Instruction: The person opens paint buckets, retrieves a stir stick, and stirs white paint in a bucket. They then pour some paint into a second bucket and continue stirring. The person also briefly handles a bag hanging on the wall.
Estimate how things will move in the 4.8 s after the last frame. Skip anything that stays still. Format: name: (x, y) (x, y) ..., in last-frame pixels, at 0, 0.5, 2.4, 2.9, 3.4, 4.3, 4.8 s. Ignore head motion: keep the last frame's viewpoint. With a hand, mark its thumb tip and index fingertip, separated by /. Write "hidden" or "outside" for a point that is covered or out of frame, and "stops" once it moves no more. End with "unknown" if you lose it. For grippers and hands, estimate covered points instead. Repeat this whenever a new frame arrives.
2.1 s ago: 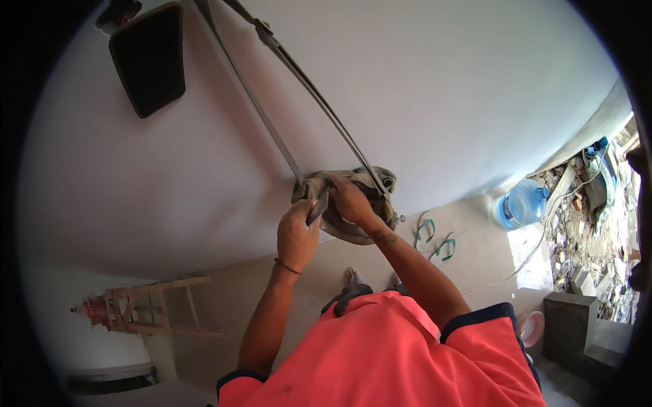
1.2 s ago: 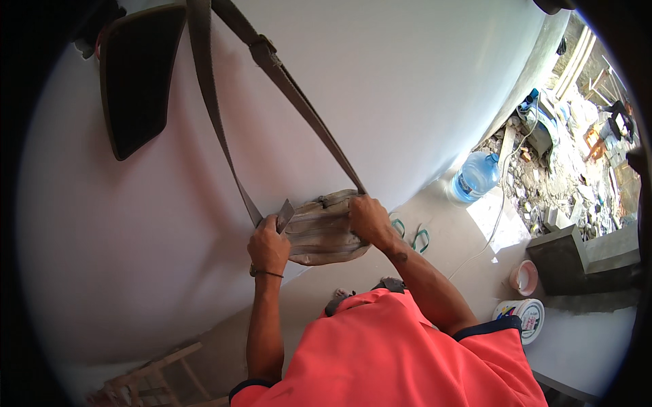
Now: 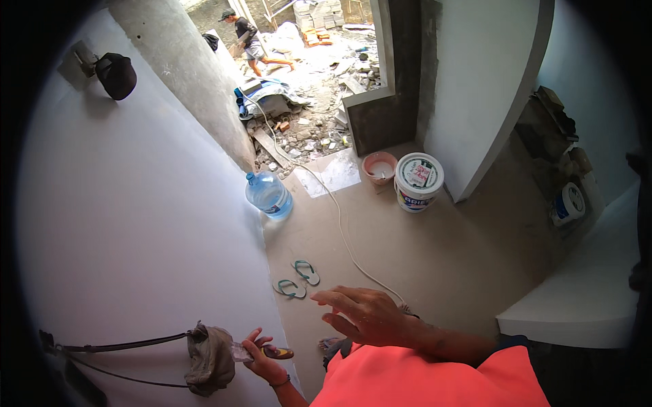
putty knife with yellow-black handle: (260, 352) (373, 259) (424, 179) (424, 179) (424, 179) hidden hidden
left hand: (244, 342)/(258, 335) (413, 241)/(410, 240) unknown
right hand: (330, 324)/(322, 293) (401, 266)/(405, 264) (469, 291)/(466, 294) (472, 308)/(468, 311) (516, 287)/(513, 286) (575, 217)/(572, 216) (577, 214)/(573, 216)

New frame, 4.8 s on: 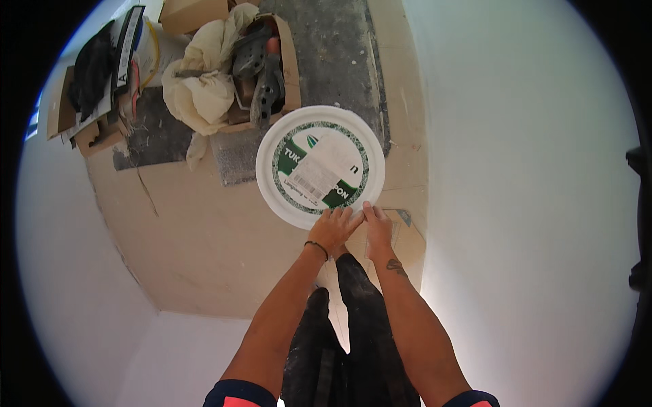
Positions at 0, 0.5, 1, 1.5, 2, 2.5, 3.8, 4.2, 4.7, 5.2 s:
white paint bucket with blue label: (320, 170) (320, 170) (320, 170) (320, 170) (320, 170) (320, 170) (320, 170) (320, 170) (320, 170) (303, 161)
white bucket lid with green label: (320, 166) (320, 167) (324, 167) (317, 166) (276, 162) (231, 197) (238, 364) (201, 332) (184, 320) (185, 312)
black strap: hidden hidden hidden hidden hidden hidden hidden hidden (320, 206) (345, 207)
left hand: (347, 225)/(358, 212) (336, 228)/(341, 218) (334, 234)/(337, 222) (311, 249)/(308, 233) (276, 252)/(267, 230) (244, 299)/(231, 273) (267, 395)/(253, 394) (218, 369)/(206, 364) (203, 357)/(193, 351) (202, 349)/(192, 341)
right hand: (365, 205)/(362, 208) (360, 212)/(365, 217) (356, 213)/(361, 221) (334, 225)/(343, 229) (339, 262)/(338, 256) (375, 245)/(369, 245) (274, 162)/(274, 158) (288, 213)/(286, 213) (304, 209)/(305, 205) (347, 203)/(331, 198)

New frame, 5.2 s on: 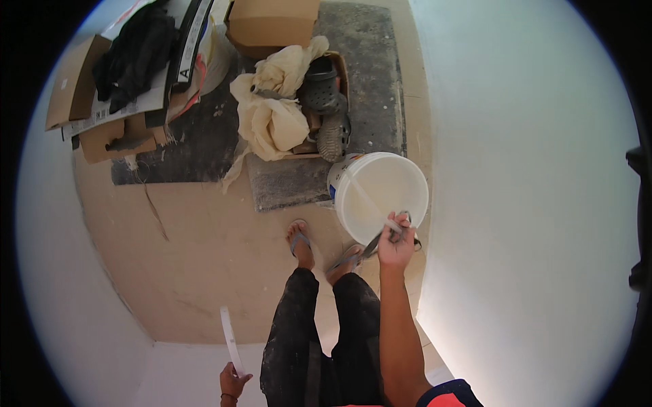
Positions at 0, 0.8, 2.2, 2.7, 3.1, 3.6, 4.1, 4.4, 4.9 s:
white paint bucket with blue label: (378, 197) (378, 208) (398, 296) (393, 296) (381, 294) (356, 286) (351, 284) (355, 286) (352, 281)
white bucket lid with green label: (231, 342) (207, 344) (126, 328) (130, 297) (117, 250) (152, 262) (165, 236) (180, 298) (282, 288)
black strap: (392, 233) (384, 226) (406, 306) (394, 312) (382, 311) (356, 302) (354, 313) (359, 307) (356, 306)
left hand: (251, 377)/(238, 371) (197, 372)/(187, 360) (129, 365)/(112, 345) (113, 313)/(106, 289) (106, 287)/(103, 262) (130, 287)/(128, 261) (133, 270)/(132, 243) (153, 318)/(154, 288) (239, 321)/(248, 282)
right hand: (412, 230)/(404, 227) (404, 239)/(399, 244) (417, 326)/(414, 332) (408, 326)/(403, 328) (394, 324)/(390, 326) (366, 320)/(360, 323) (351, 334)/(351, 329) (363, 334)/(356, 334) (355, 327)/(351, 324)

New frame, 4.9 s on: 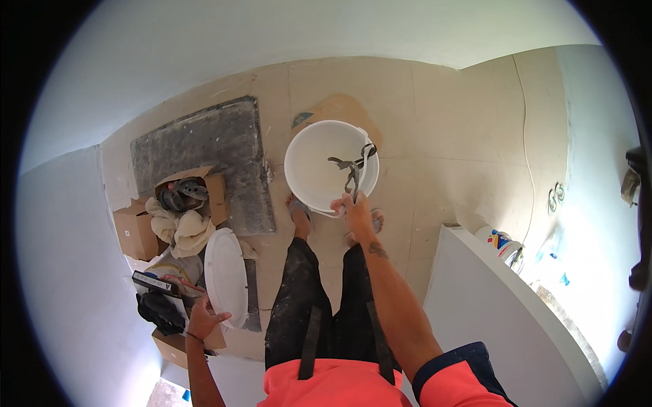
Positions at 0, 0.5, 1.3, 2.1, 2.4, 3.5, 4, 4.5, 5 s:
white paint bucket with blue label: (330, 167) (328, 165) (328, 165) (328, 165) (328, 165) (328, 165) (329, 157) (346, 157) (341, 158)
white bucket lid with green label: (226, 278) (218, 294) (234, 276) (265, 254) (275, 186) (329, 165) stops
black strap: (352, 171) (404, 168) (447, 223) (419, 195) (419, 195) (402, 192) (413, 199) (421, 197) (432, 197)
left hand: (229, 316)/(218, 296) (223, 322)/(215, 306) (239, 314)/(226, 293) (284, 311)/(264, 296) (300, 249)/(284, 232) (395, 156)/(392, 156) (371, 167)/(368, 169) (387, 187)/(389, 183) (388, 192)/(390, 188)
right hand: (345, 193)/(343, 196) (445, 212)/(437, 205) (506, 239)/(498, 237) (404, 269)/(399, 267) (407, 272)/(402, 271) (371, 175)/(370, 173) (412, 200)/(414, 196) (417, 199)/(418, 196) (391, 188)/(388, 188)

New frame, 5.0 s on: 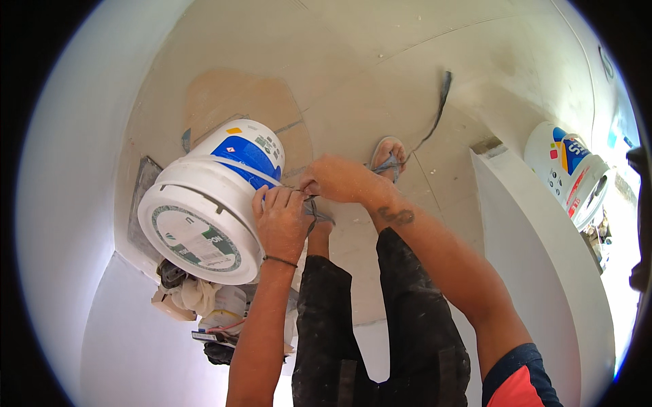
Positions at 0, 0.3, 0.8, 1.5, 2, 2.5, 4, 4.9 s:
black strap: (405, 159) (413, 148) (379, 132) (353, 179) (385, 296) hidden hidden hidden
left hand: (303, 205)/(303, 197) (300, 211)/(300, 207) (302, 220)/(304, 212) (304, 248)/(299, 241) (347, 346)/(344, 336) (249, 397)/(222, 376) unknown
right hand: (308, 191)/(307, 191) (318, 209)/(317, 206) (310, 191)/(309, 186) (395, 131)/(369, 137) (436, 306)/(425, 315) unknown

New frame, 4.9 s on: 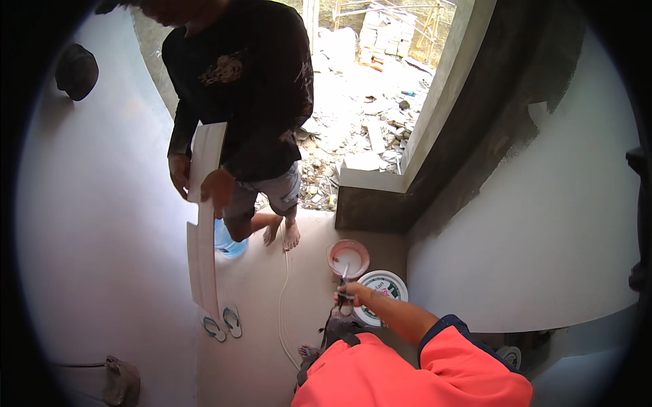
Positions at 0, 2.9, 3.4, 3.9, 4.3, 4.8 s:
right hand: (337, 279)/(335, 282) outside outside outside outside outside

